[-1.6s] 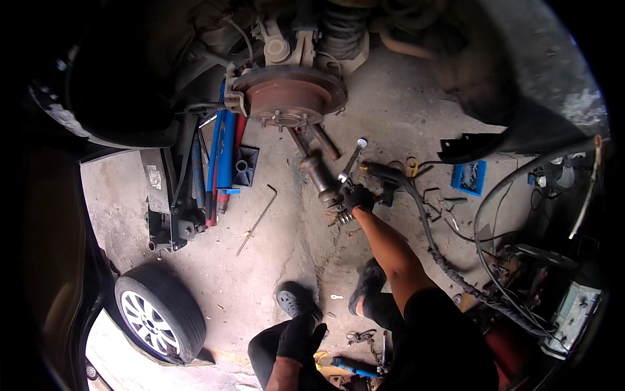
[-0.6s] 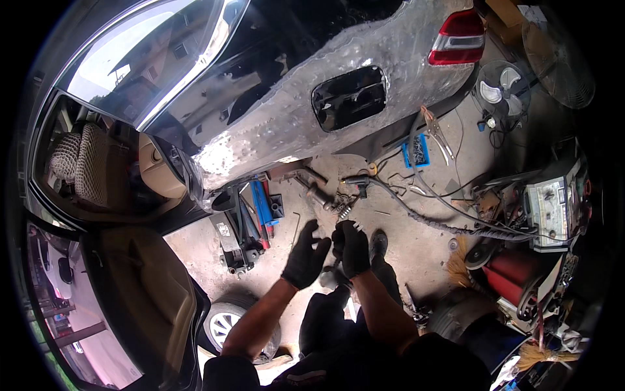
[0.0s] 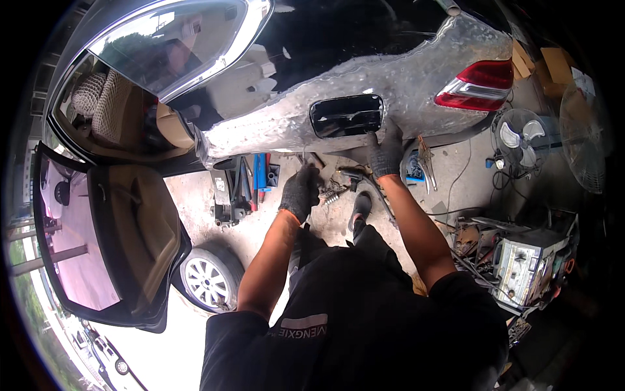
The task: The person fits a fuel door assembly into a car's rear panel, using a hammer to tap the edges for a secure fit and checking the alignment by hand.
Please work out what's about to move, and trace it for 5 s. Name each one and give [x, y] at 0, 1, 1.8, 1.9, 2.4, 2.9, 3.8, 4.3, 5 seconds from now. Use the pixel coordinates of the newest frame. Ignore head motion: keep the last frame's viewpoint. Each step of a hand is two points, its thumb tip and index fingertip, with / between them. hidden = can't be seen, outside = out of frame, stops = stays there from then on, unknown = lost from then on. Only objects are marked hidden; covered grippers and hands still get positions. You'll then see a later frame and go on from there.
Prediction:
adjustable wrench: [304, 166] [322, 145] [323, 146] [324, 146] [324, 147] [314, 142] [311, 134] [308, 132] [306, 154]
left hand: [307, 166]/[319, 173] [335, 152]/[335, 153] [337, 166]/[333, 162] [338, 167]/[333, 157] [333, 178]/[329, 157] [309, 164]/[310, 158] [299, 145]/[306, 141] [300, 144]/[308, 137] [314, 162]/[315, 168]
right hand: [371, 134]/[389, 119] [366, 134]/[391, 114] [352, 131]/[391, 116] [350, 129]/[391, 115] [351, 128]/[391, 116] [349, 127]/[390, 115] [351, 129]/[390, 115] [351, 129]/[390, 114] [360, 135]/[391, 115]

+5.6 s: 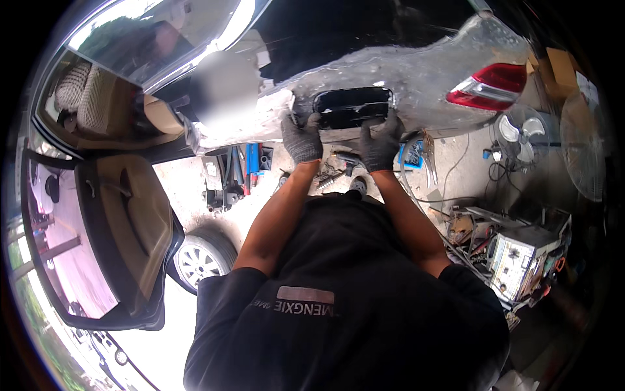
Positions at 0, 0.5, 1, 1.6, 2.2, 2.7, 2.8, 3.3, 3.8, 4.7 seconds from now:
black fuel door: [353, 108] [349, 107] [348, 107] [345, 107] [349, 105] [347, 102] [345, 104] [318, 104] [330, 105] [348, 106]
adjustable wrench: [294, 113] [288, 109] [287, 111] [289, 112] [290, 111] [291, 112] [291, 112] hidden hidden [264, 54]
left hand: [314, 115]/[298, 113] [312, 115]/[298, 111] [310, 114]/[300, 113] [314, 113]/[300, 114] [313, 114]/[304, 107] [312, 113]/[306, 109] [312, 113]/[306, 111] [385, 109]/[387, 100] [389, 117]/[382, 111] [285, 57]/[288, 68]
right hand: [365, 124]/[393, 109] [363, 123]/[393, 109] [365, 113]/[395, 99] [373, 104]/[387, 86] [370, 109]/[403, 90] [374, 99]/[393, 85] [372, 98]/[387, 90] [379, 110]/[382, 108] [366, 111]/[375, 108] [388, 119]/[378, 128]

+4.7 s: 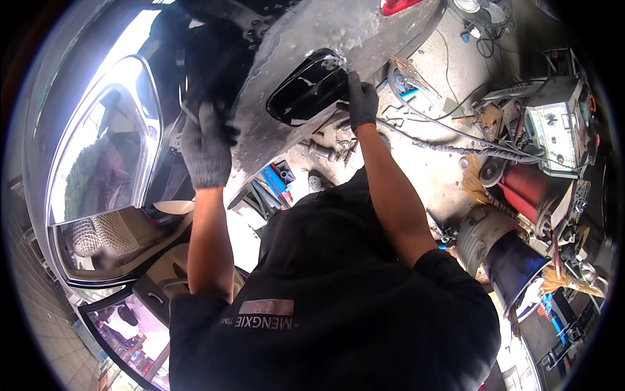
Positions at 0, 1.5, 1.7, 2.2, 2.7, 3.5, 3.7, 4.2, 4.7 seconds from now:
black fuel door: [308, 88] [312, 85] [312, 83] [313, 85] [321, 83] [312, 84] [309, 84] stops
adjustable wrench: [189, 115] [247, 174] [257, 188] [246, 193] [251, 239] [231, 232] [248, 221] [310, 183] [383, 228]
left hand: [206, 104]/[220, 107] [253, 175]/[263, 176] [263, 190]/[272, 191] [252, 191]/[262, 192] [266, 207]/[273, 208] [255, 210]/[258, 207] [251, 204]/[257, 201] [306, 185]/[298, 172] [280, 118]/[240, 95]
right hand: [350, 72]/[349, 86] [300, 112]/[298, 128] [296, 111]/[295, 125] [296, 112]/[297, 126] [304, 109]/[307, 123] [291, 109]/[290, 128] [284, 110]/[283, 128] [325, 169]/[312, 178] [378, 213]/[378, 222]

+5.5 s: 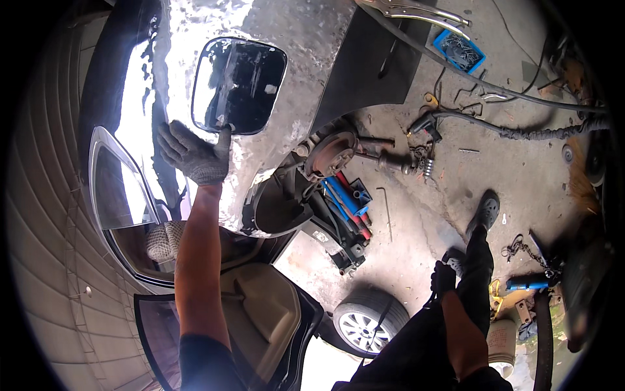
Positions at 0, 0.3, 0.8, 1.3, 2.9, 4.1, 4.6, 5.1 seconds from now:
black fuel door: [239, 86] [237, 86] [242, 79] [242, 79] [235, 112] [280, 92] [266, 132] [267, 114]
adjustable wrench: [437, 283] [433, 286] [433, 292] [441, 294] [305, 126] [309, 17] [339, 112] [331, 84]
left hand: [229, 128]/[171, 122] [227, 125]/[170, 121] [237, 128]/[173, 120] [234, 126]/[171, 122] [216, 132]/[171, 120] [218, 116]/[169, 120] unknown
right hand: [436, 263]/[437, 271] [434, 267]/[435, 276] [433, 271]/[433, 279] [436, 268]/[438, 274] [278, 136]/[281, 121] [279, 51]/[290, 45] [328, 130]/[307, 112] [312, 109]/[299, 80]

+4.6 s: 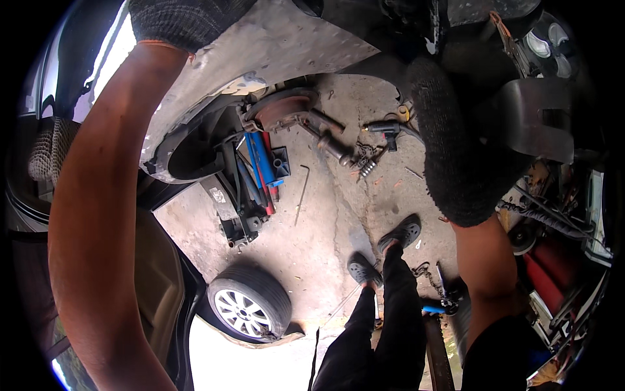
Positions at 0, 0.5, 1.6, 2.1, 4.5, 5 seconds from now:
black fuel door: [391, 24] [408, 8] outside outside outside outside
adjustable wrench: [532, 119] [540, 92] [452, 18] outside hidden hidden
right hand: [460, 100]/[466, 64] [461, 64]/[473, 29] [430, 4]/outside outside [528, 102]/[523, 88] unknown

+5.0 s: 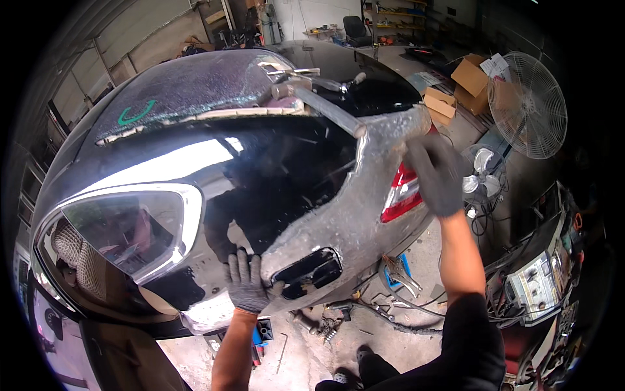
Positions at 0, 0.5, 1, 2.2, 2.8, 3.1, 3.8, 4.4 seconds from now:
long curved-head body hammer: [320, 106] hidden hidden [394, 261] [343, 253] [409, 321] [418, 309] [413, 334]
left hand: [282, 280]/[255, 254] [287, 281]/[264, 259] [290, 278]/[270, 254] [300, 274]/[261, 256] unknown
right hand: [409, 150]/[409, 145] [256, 93]/[267, 84] [281, 37]/[280, 37] [358, 313]/[359, 305] [349, 304]/[349, 300] [345, 302]/[346, 297] [353, 319]/[353, 317] [348, 320]/[348, 316]

